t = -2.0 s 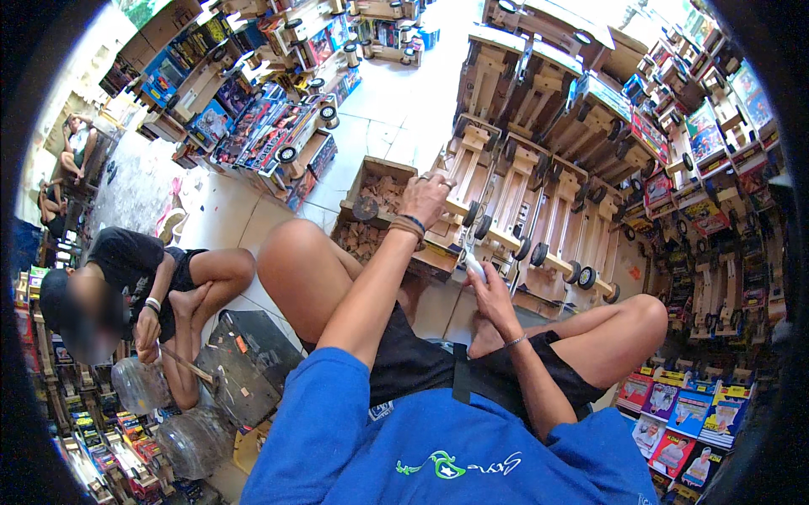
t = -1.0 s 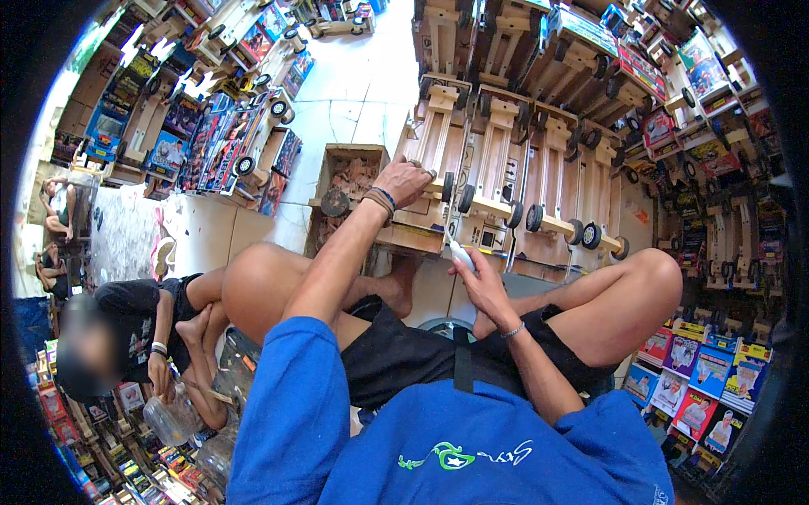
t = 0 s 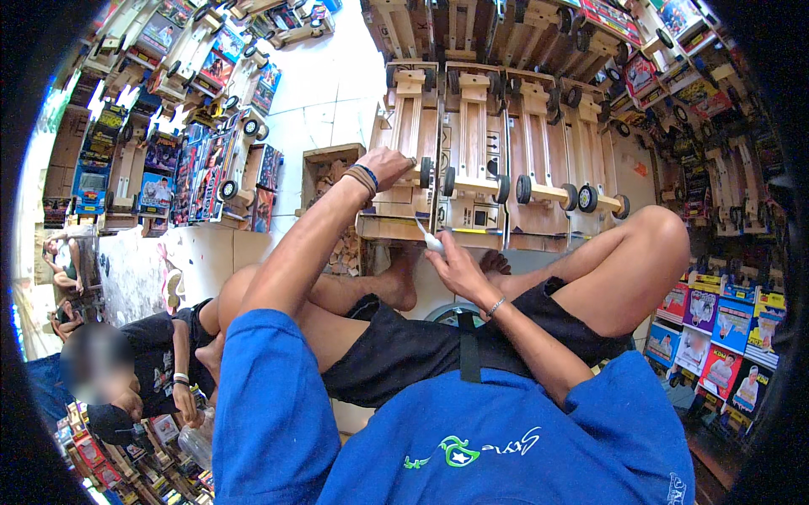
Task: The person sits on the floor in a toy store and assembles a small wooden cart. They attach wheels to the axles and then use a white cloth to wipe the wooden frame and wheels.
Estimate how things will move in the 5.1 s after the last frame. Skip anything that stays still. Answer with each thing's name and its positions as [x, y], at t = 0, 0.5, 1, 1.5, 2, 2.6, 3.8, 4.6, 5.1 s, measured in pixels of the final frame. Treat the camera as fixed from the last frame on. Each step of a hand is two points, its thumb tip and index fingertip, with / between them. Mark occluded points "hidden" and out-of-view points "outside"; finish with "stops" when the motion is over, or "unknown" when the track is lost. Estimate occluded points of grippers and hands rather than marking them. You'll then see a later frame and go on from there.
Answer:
small white glue bottle: [432, 241] [438, 243] [425, 206] [419, 192] [417, 191] [419, 190] [426, 204] stops
left hand: [398, 170]/[400, 167] [382, 181]/[395, 156] [363, 160]/[360, 133] [365, 148]/[351, 129] stops
right hand: [431, 252]/[439, 242] [435, 252]/[443, 241] [423, 213]/[434, 201] [413, 196]/[426, 191] [412, 193]/[426, 190] [414, 192]/[426, 190] [419, 207]/[432, 204] stops

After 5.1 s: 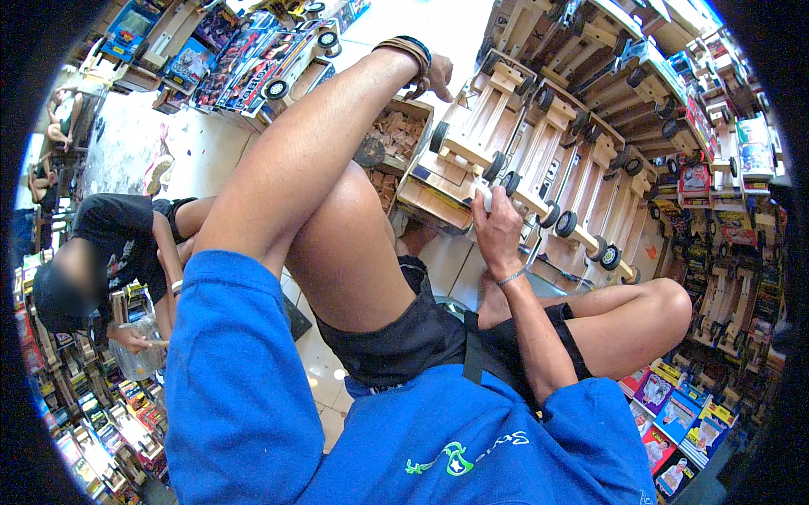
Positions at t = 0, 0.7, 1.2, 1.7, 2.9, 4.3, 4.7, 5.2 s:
small white glue bottle: [483, 193] [482, 193] [493, 223] [530, 241] [568, 272] [555, 262] [566, 234] [568, 223]
left hand: [449, 112]/[438, 87] [455, 71]/[439, 51] [460, 80]/[439, 61] [534, 114]/[505, 80] [479, 216]/[477, 200] [492, 237]/[490, 235] [513, 218]/[514, 217] [512, 217]/[515, 217]
right hand: [479, 195]/[490, 200] [477, 193]/[488, 198] [488, 221]/[499, 224] [528, 238]/[533, 242] [567, 270]/[563, 271] [553, 263]/[555, 263] [565, 235]/[569, 237] [567, 217]/[569, 223]

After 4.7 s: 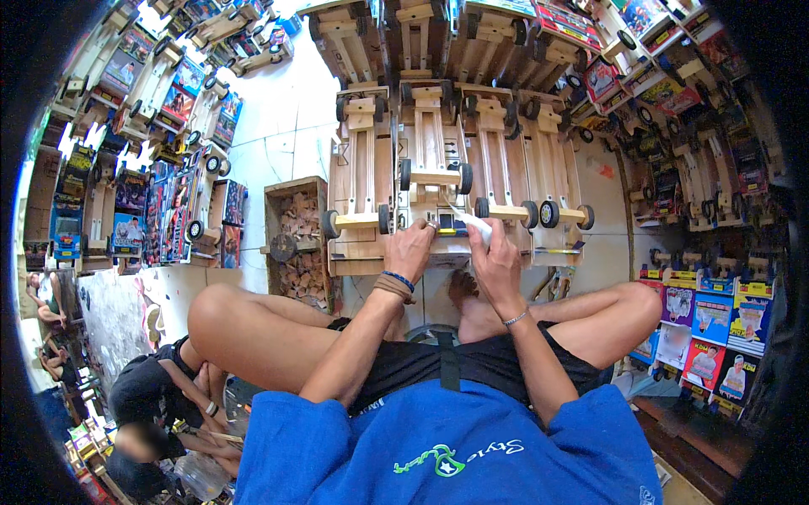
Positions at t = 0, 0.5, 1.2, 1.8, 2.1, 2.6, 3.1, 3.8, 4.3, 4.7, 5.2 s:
small white glue bottle: [477, 226] [478, 213] [475, 211] [478, 213] [459, 210] [450, 206] [456, 210] [510, 263] [541, 265] [556, 269] [564, 242]
wooden toy truck with black printed marks: [432, 158] [431, 159] [431, 156] [430, 158] [430, 158] [430, 158] [429, 160] [430, 180] [437, 170] stops
left hand: [430, 234]/[432, 231] [430, 234]/[435, 230] [434, 235]/[433, 234] [436, 235]/[434, 234] [430, 236]/[430, 237] [430, 235]/[430, 238] [431, 237]/[430, 240] [428, 256]/[428, 257] [472, 287]/[472, 278] [499, 261]/[503, 251] [500, 238]/[507, 226]
right hand: [475, 229]/[484, 226] [471, 209]/[481, 211] [468, 207]/[476, 207] [470, 208]/[478, 208] [454, 209]/[463, 209] [446, 204]/[455, 203] [452, 208]/[461, 209] [506, 263]/[510, 265] [539, 264]/[541, 266] [555, 267]/[557, 267] [561, 244]/[566, 240]

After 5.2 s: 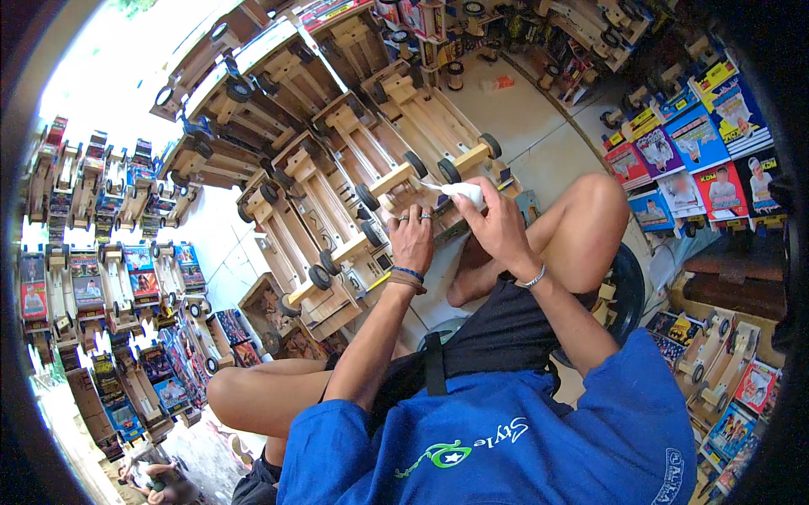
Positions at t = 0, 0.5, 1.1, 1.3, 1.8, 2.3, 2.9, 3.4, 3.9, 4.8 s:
small white glue bottle: [464, 193] [438, 180] [434, 178] [434, 178] [436, 177] [421, 181] [413, 182] [417, 182] [467, 177] [551, 180]
wooden toy truck with reddish-brown underside: [374, 164] [368, 154] [367, 152] [366, 152] [366, 151] [364, 152] [364, 152] [363, 152] [377, 167] [379, 162]
left hand: [426, 224]/[425, 208] [422, 216]/[422, 199] [424, 215]/[423, 201] [422, 216]/[422, 200] [422, 213]/[422, 200] [426, 218]/[421, 211] [425, 220]/[422, 207] [424, 217]/[422, 214] [431, 231]/[433, 221] [482, 203]/[480, 198]
right hand: [460, 198]/[468, 189] [432, 181]/[442, 177] [429, 178]/[439, 176] [430, 178]/[441, 175] [431, 178]/[443, 175] [417, 183]/[427, 180] [409, 183]/[419, 179] [412, 181]/[422, 177] [461, 175]/[473, 174] [550, 176]/[552, 180]

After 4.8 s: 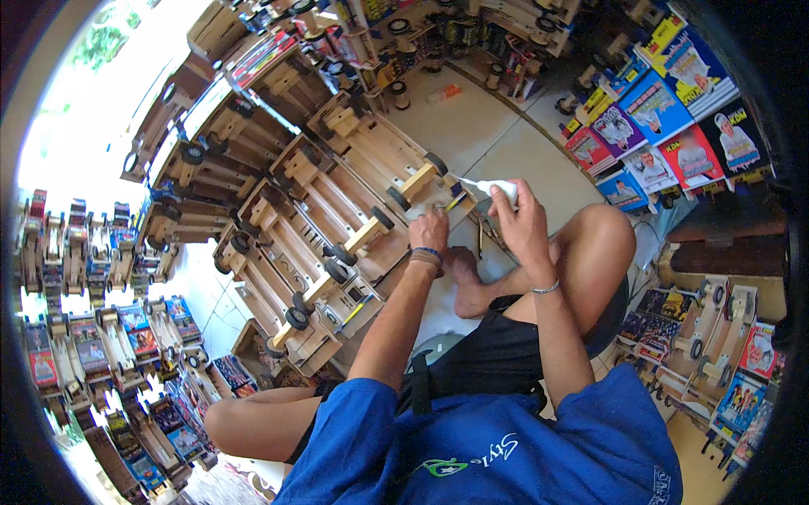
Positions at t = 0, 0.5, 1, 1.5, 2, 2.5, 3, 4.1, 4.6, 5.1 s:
small white glue bottle: [498, 189] [470, 156] [435, 150] [431, 149] [430, 147] [432, 145] [435, 143] [416, 154] stops
wooden toy truck with pale underside: [391, 159] [376, 142] [369, 140] stops
left hand: [442, 221]/[440, 216] [415, 194]/[412, 194] [416, 199]/[415, 199] stops
right hand: [495, 186]/[500, 189] [465, 158]/[478, 158] [427, 150]/[443, 149] [425, 147]/[441, 147] [423, 147]/[439, 147] [425, 145]/[440, 144] [427, 143]/[442, 142] [407, 155]/[423, 153] stops

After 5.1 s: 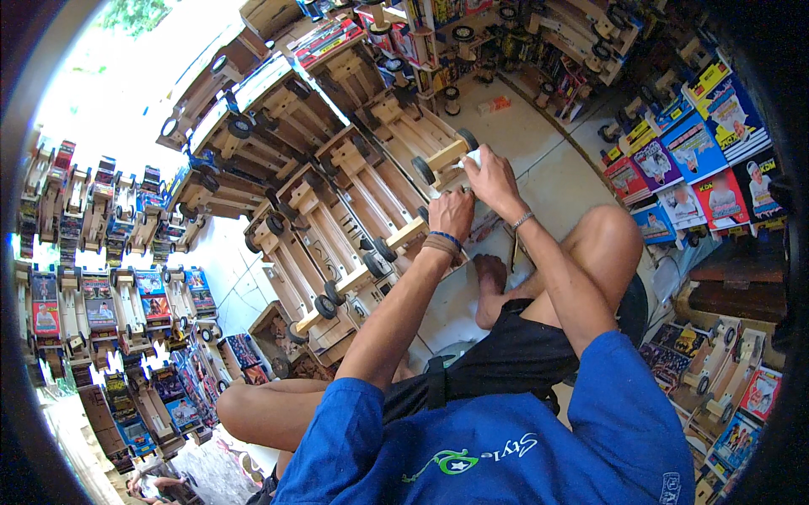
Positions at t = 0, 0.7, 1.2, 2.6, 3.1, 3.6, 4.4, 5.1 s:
small white glue bottle: [471, 158] [526, 152] [568, 144] [217, 393] [219, 391] [215, 400] hidden hidden
wooden toy truck with pale underside: [422, 143] [439, 165] [436, 158] stops
left hand: [466, 203]/[464, 206] [483, 230]/[481, 233] [483, 267]/[481, 260] [220, 391]/[218, 395] [222, 389]/[217, 394] [213, 400]/[205, 413] [294, 256]/[285, 259] [328, 259]/[320, 267]
right hand: [464, 156]/[479, 159] [528, 155]/[526, 149] [559, 159]/[557, 133] [374, 370]/[369, 359] [366, 374]/[362, 361] [384, 329]/[385, 314] [397, 177]/[410, 159] [401, 181]/[413, 176]

